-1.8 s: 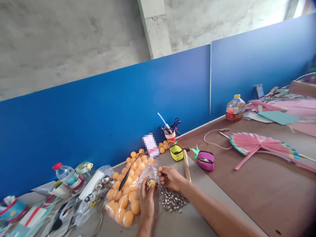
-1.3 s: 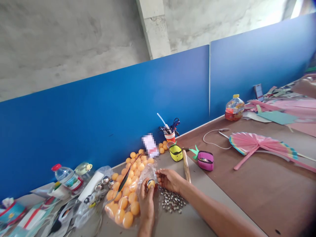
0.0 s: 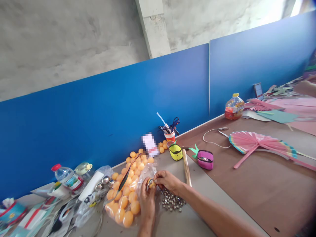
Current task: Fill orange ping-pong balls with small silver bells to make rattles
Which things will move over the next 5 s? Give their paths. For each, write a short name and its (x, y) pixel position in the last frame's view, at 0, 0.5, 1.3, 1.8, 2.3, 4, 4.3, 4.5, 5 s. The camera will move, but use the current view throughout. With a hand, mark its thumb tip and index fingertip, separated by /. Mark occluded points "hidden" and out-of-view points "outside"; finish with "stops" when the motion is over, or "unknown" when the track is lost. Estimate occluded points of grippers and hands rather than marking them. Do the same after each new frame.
right hand: (155, 182)/(155, 181) (156, 184)/(156, 183) (157, 181)/(157, 180) (166, 184)/(163, 185) (157, 173)/(158, 176) (157, 184)/(157, 181) (162, 179)/(160, 180) (167, 184)/(163, 183) (169, 185)/(163, 185)

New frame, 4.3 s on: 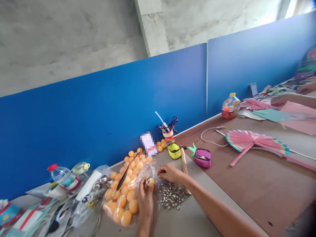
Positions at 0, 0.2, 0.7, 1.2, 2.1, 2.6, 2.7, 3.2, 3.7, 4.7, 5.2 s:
right hand: (160, 178)/(159, 179) (165, 183)/(161, 182) (167, 183)/(161, 183) (163, 177)/(159, 179) (158, 174)/(156, 175) (156, 178)/(156, 178) (156, 179)/(155, 179) (153, 181)/(156, 181) (155, 183)/(156, 181) (164, 183)/(160, 183) (164, 181)/(160, 182)

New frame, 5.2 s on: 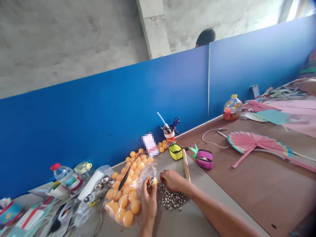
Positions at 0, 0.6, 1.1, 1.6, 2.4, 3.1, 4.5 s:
right hand: (166, 181)/(162, 183) (162, 174)/(159, 174) (163, 182)/(158, 183) (160, 181)/(161, 183) (160, 178)/(157, 179) (158, 182)/(158, 181) (166, 181)/(162, 183)

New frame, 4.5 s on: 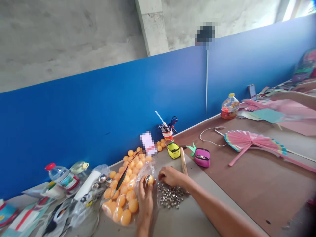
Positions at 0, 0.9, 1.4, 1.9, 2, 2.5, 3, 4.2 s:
right hand: (164, 179)/(160, 181) (162, 179)/(159, 180) (163, 179)/(160, 180) (157, 178)/(155, 175) (157, 178)/(155, 176) (156, 179)/(155, 179) (157, 181)/(156, 179) (164, 184)/(159, 186)

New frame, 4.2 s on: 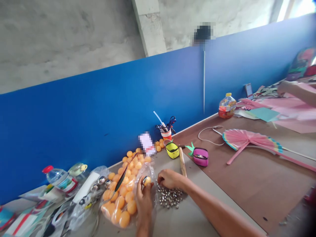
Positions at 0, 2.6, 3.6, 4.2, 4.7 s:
right hand: (163, 184)/(159, 186) (155, 182)/(155, 180) (159, 180)/(156, 182) (161, 182)/(158, 182) (160, 174)/(156, 174)

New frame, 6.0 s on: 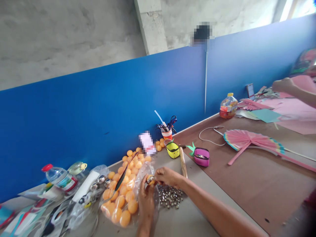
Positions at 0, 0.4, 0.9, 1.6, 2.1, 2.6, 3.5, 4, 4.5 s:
right hand: (154, 179)/(158, 182) (156, 180)/(159, 183) (159, 181)/(161, 184) (162, 186)/(161, 187) (159, 177)/(158, 180) (153, 176)/(156, 175) (154, 181)/(154, 180) (156, 182)/(155, 180) (156, 178)/(156, 179)

